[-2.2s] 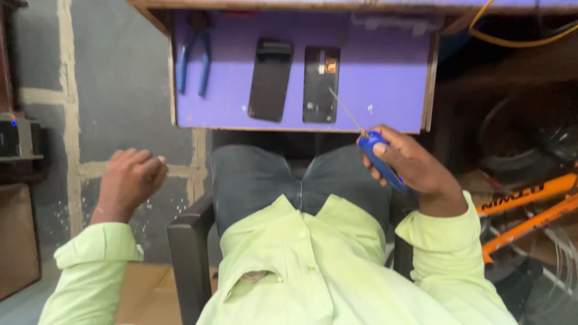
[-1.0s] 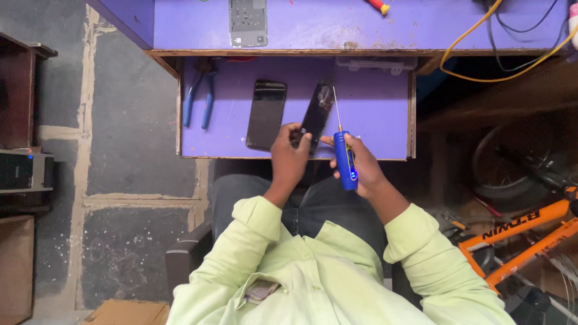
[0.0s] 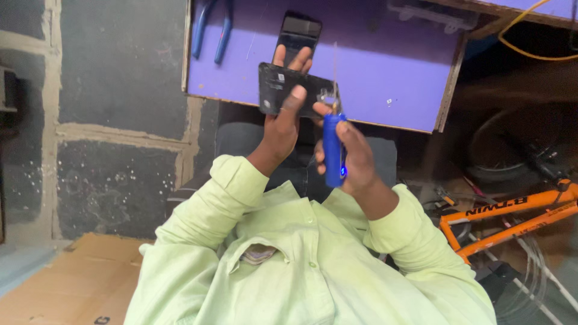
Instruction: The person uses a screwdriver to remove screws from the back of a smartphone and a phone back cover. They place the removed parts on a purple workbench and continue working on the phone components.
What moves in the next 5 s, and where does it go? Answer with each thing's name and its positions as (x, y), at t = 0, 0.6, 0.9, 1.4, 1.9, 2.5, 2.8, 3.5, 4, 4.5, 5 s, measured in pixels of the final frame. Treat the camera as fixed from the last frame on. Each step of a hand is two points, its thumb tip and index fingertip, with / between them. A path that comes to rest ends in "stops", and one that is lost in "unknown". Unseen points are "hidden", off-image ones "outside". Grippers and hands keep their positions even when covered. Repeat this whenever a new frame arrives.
blue-handled electric screwdriver tool: (334, 140) (347, 123) (349, 122) (351, 123) (352, 124) (352, 124) (350, 124) (346, 125) (340, 124) stops
black phone back cover with copper patch: (296, 92) (261, 96) (258, 102) (260, 102) (262, 103) (265, 104) (266, 104) (271, 95) (291, 102) (293, 99) (298, 103)
left hand: (299, 90)/(282, 49) (239, 46)/(299, 74) (256, 53)/(298, 86) (266, 60)/(299, 87) (267, 57)/(300, 88) (270, 60)/(300, 88) (271, 58)/(301, 88) (246, 47)/(299, 61) (285, 83)/(308, 68) (288, 81)/(306, 66) (296, 88)/(314, 71)
right hand: (344, 120)/(320, 106) (344, 131)/(349, 111) (345, 129)/(348, 110) (346, 132)/(350, 109) (346, 132)/(351, 111) (347, 134)/(351, 112) (345, 133)/(350, 111) (343, 132)/(347, 116) (335, 132)/(341, 114) (335, 131)/(344, 111) (333, 128)/(344, 108)

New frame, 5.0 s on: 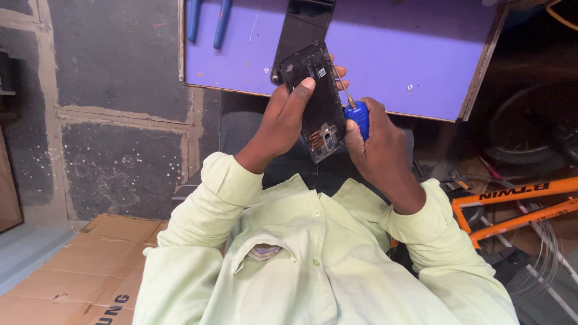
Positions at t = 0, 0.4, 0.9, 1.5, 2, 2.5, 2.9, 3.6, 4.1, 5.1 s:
black phone back cover with copper patch: (313, 101) (308, 96) (310, 97) (311, 98) (312, 100) (317, 103) (317, 102) (301, 94) (293, 85) (278, 87)
left hand: (310, 79)/(330, 58) (302, 73)/(320, 52) (306, 77)/(323, 56) (307, 77)/(324, 56) (307, 78)/(325, 57) (312, 83)/(330, 63) (312, 83)/(331, 64) (289, 65)/(309, 44) (268, 57)/(310, 41) (263, 49)/(307, 78)

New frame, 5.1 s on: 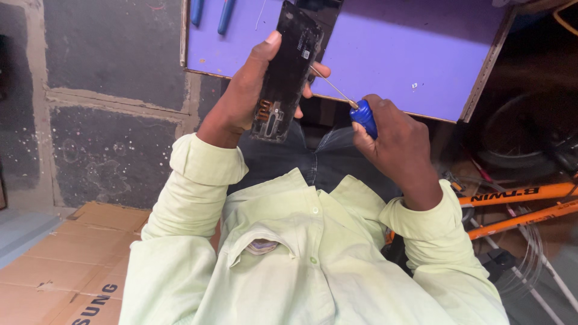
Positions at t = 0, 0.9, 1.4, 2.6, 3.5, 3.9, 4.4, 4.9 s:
blue-handled electric screwdriver tool: (362, 113) (365, 114) (359, 115) (357, 118) (353, 122) (354, 124) (349, 119) (350, 116)
black phone back cover with copper patch: (287, 72) (288, 79) (282, 70) (279, 64) (280, 65) (282, 66) (277, 53) (280, 52)
left hand: (275, 30)/(317, 65) (272, 33)/(314, 54) (264, 30)/(305, 47) (257, 13)/(297, 36) (256, 20)/(291, 39) (260, 20)/(295, 43) (234, 24)/(279, 5) (280, 50)/(296, 23)
right hand: (354, 126)/(366, 100) (359, 126)/(371, 99) (353, 129)/(363, 103) (350, 128)/(358, 102) (348, 136)/(357, 108) (348, 136)/(356, 109) (342, 130)/(350, 107) (342, 126)/(355, 102)

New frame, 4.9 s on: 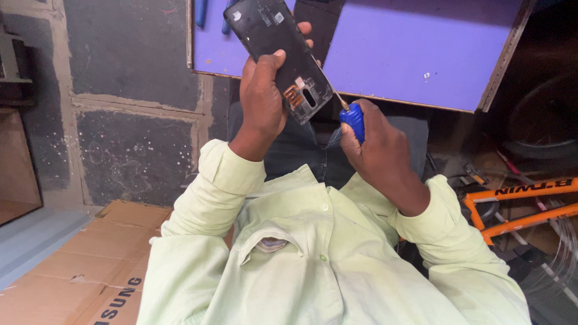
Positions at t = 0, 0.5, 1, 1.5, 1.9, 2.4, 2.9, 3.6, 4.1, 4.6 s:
blue-handled electric screwdriver tool: (352, 116) (354, 117) (356, 115) (355, 113) (355, 115) (354, 115) (356, 115) (353, 119) (359, 133) (350, 117)
left hand: (278, 55)/(293, 26) (275, 50)/(296, 30) (278, 52)/(298, 32) (277, 52)/(298, 34) (275, 49)/(299, 35) (277, 47)/(305, 40) (294, 58)/(306, 29) (281, 46)/(319, 38) (297, 56)/(304, 44) (303, 60)/(307, 53)
right hand: (344, 126)/(357, 102) (345, 126)/(358, 100) (347, 127)/(360, 100) (347, 125)/(360, 98) (347, 126)/(359, 100) (347, 127)/(362, 98) (348, 126)/(363, 99) (349, 130)/(356, 106) (366, 123)/(343, 118) (345, 124)/(349, 105)

